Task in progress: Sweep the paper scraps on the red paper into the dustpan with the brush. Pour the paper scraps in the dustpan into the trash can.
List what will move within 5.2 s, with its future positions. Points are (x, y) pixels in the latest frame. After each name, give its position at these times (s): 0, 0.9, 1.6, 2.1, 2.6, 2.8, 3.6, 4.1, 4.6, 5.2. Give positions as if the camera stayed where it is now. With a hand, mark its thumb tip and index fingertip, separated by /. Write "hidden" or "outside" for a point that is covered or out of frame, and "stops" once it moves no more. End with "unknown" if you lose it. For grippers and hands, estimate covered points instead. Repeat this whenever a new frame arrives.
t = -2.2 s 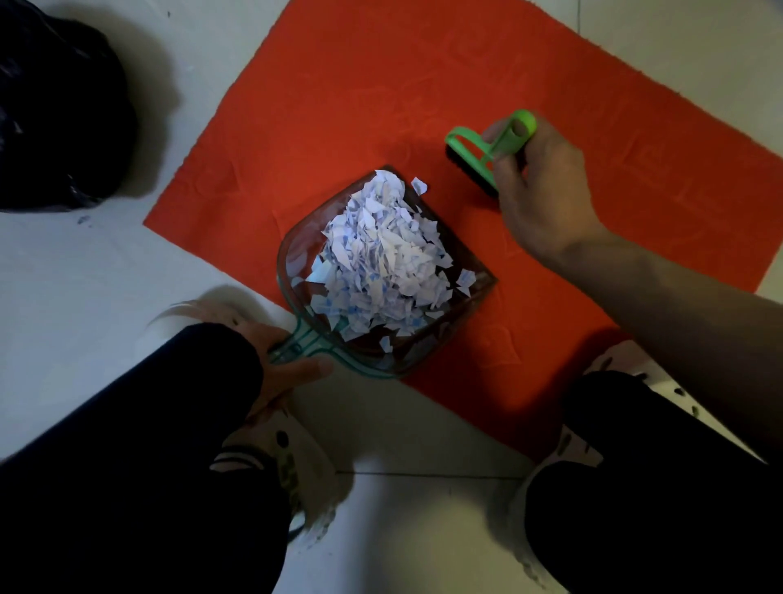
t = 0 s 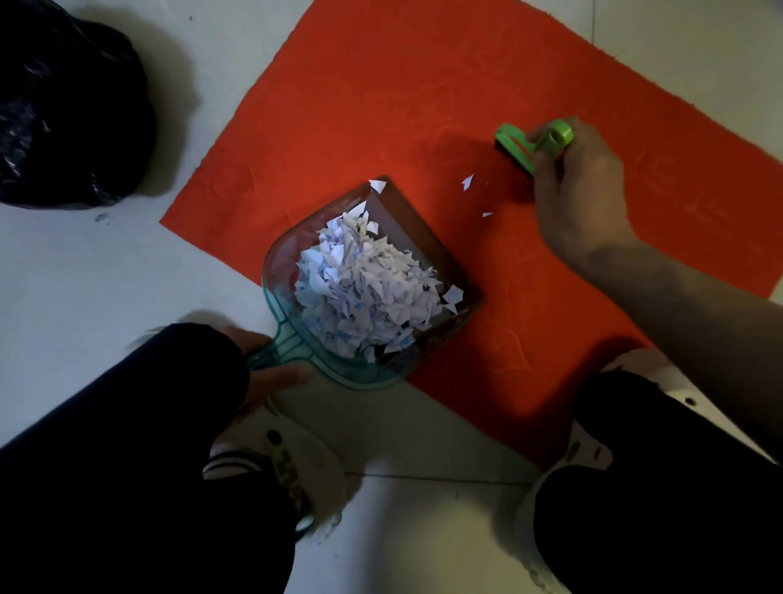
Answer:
translucent teal dustpan: (361, 289) (379, 270) (378, 272) (379, 274) (379, 270) (378, 270) (223, 151) (30, 80) outside outside
green hand brush: (529, 147) (469, 207) (454, 181) (426, 193) (452, 214) (476, 181) outside outside outside outside
pile of white paper scraps: (366, 288) (382, 270) (380, 270) (373, 273) (380, 271) (380, 272) (198, 137) outside outside outside
left hand: (324, 363)/(274, 380) (337, 344)/(292, 369) (337, 345)/(294, 370) (338, 348)/(291, 374) (334, 343)/(298, 365) (333, 349)/(294, 371) (220, 276)/(180, 323) (88, 240)/(81, 298) outside outside
right hand: (548, 153)/(535, 141) (496, 181)/(482, 172) (475, 156)/(462, 149) (445, 168)/(431, 161) (470, 189)/(456, 185) (506, 148)/(491, 141) outside outside outside outside

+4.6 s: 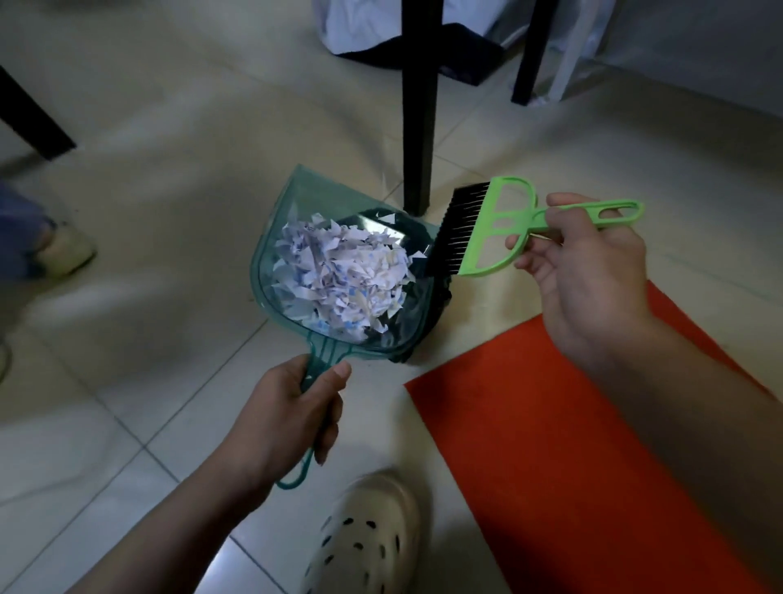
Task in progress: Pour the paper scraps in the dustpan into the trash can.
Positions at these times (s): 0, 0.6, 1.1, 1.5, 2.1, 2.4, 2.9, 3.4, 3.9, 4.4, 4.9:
translucent teal dustpan: (346, 269) (322, 256) (308, 249) (317, 233) (309, 228) (299, 225) (287, 224) (271, 211) (276, 210) (316, 229) (355, 247)
green hand brush: (499, 225) (481, 240) (468, 240) (461, 233) (372, 249) (377, 263) (394, 254) (407, 246) (417, 270) (441, 294) (483, 230)
pile of white paper scraps: (344, 277) (328, 265) (325, 255) (341, 243) (336, 252) stops
left hand: (347, 360)/(338, 389) (314, 337)/(325, 347) (308, 325)/(321, 322) (303, 276)/(323, 272) (289, 260)/(308, 259) (280, 258)/(295, 259) (253, 254)/(272, 253) (219, 247)/(249, 240) (262, 273)/(273, 261) (305, 285)/(317, 312) (345, 313)/(349, 341)
right hand: (548, 214)/(546, 201) (501, 222)/(497, 223) (484, 222)/(476, 223) (475, 212)/(467, 214) (388, 238)/(388, 225) (388, 258)/(384, 244) (399, 251)/(394, 236) (417, 240)/(409, 224) (429, 247)/(421, 244) (462, 267)/(455, 266) (493, 230)/(479, 218)

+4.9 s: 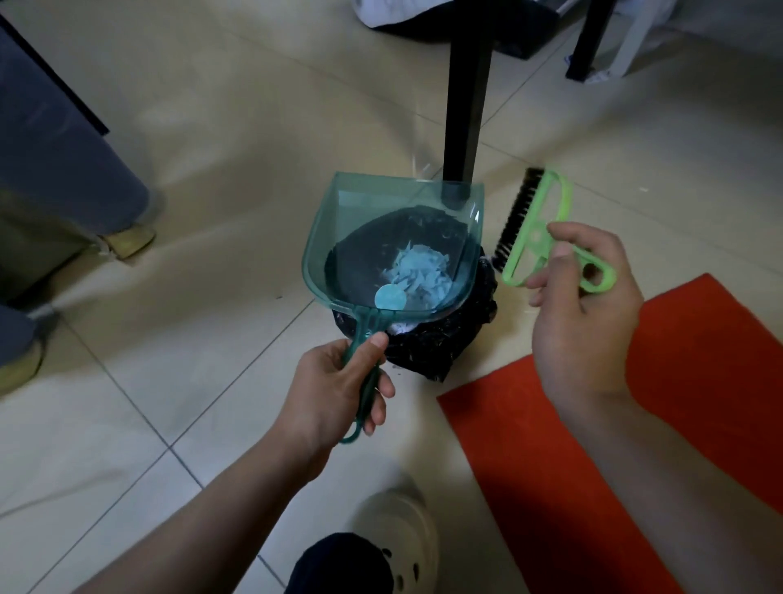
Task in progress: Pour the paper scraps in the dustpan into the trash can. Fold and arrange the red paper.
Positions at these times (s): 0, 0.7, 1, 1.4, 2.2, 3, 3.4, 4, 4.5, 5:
translucent teal dustpan: (391, 251) (400, 256) (405, 255) (411, 260) (545, 329) stops
green hand brush: (538, 233) (408, 272) (410, 278) (418, 280) stops
red paper mat: (630, 447) (630, 447) (630, 447) (630, 447) (630, 447) outside outside outside outside outside
left hand: (382, 333)/(384, 363) (371, 340)/(388, 358) (361, 347)/(379, 354) (361, 336)/(364, 351) outside/(655, 546) outside/(652, 559) outside/(652, 552) outside/(661, 523) outside/(675, 526) outside
right hand: (565, 245)/(548, 230) (375, 332)/(388, 288) (406, 357)/(408, 322) (456, 379)/(449, 349) outside outside outside outside outside outside

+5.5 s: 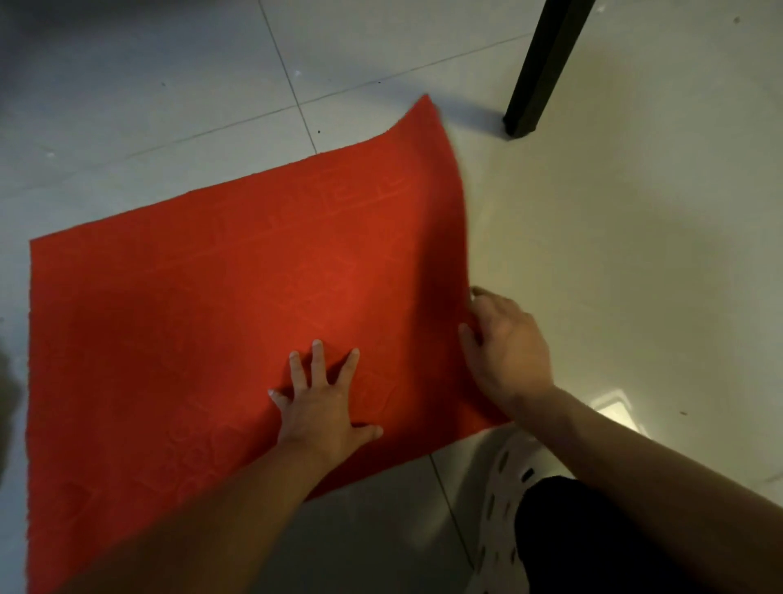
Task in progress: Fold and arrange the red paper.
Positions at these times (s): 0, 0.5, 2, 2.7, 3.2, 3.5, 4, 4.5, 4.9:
red paper mat: (257, 337) (245, 345) (298, 317) (291, 316) (298, 314) (314, 305) (305, 304) (292, 306) (261, 326)
left hand: (382, 427)/(355, 343) (382, 428)/(355, 344) (148, 477)/(87, 463) (79, 491)/(56, 522) (139, 462)/(145, 426) (172, 461)/(176, 424) (175, 457)/(168, 406) (147, 443)/(106, 406) (75, 425)/outside
right hand: (465, 327)/(469, 314) (411, 367)/(395, 334) (411, 376)/(419, 349) (199, 457)/(191, 418) (201, 458)/(191, 421) (223, 453)/(215, 429) (123, 395)/(90, 358) (150, 361)/(134, 327) (190, 366)/(181, 324)

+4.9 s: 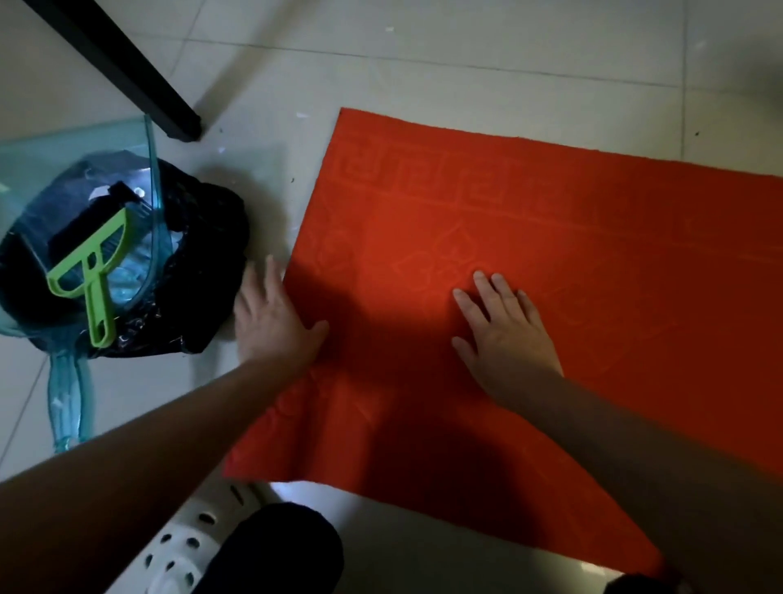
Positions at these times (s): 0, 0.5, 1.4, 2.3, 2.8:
left hand: (328, 323)/(266, 256) (387, 312)/(372, 226) (423, 440)/(380, 338) (439, 469)/(384, 356) (444, 461)/(385, 354)
right hand: (454, 332)/(460, 282) (461, 341)/(463, 290) (640, 440)/(680, 380) (675, 513)/outside (665, 470)/(749, 425)

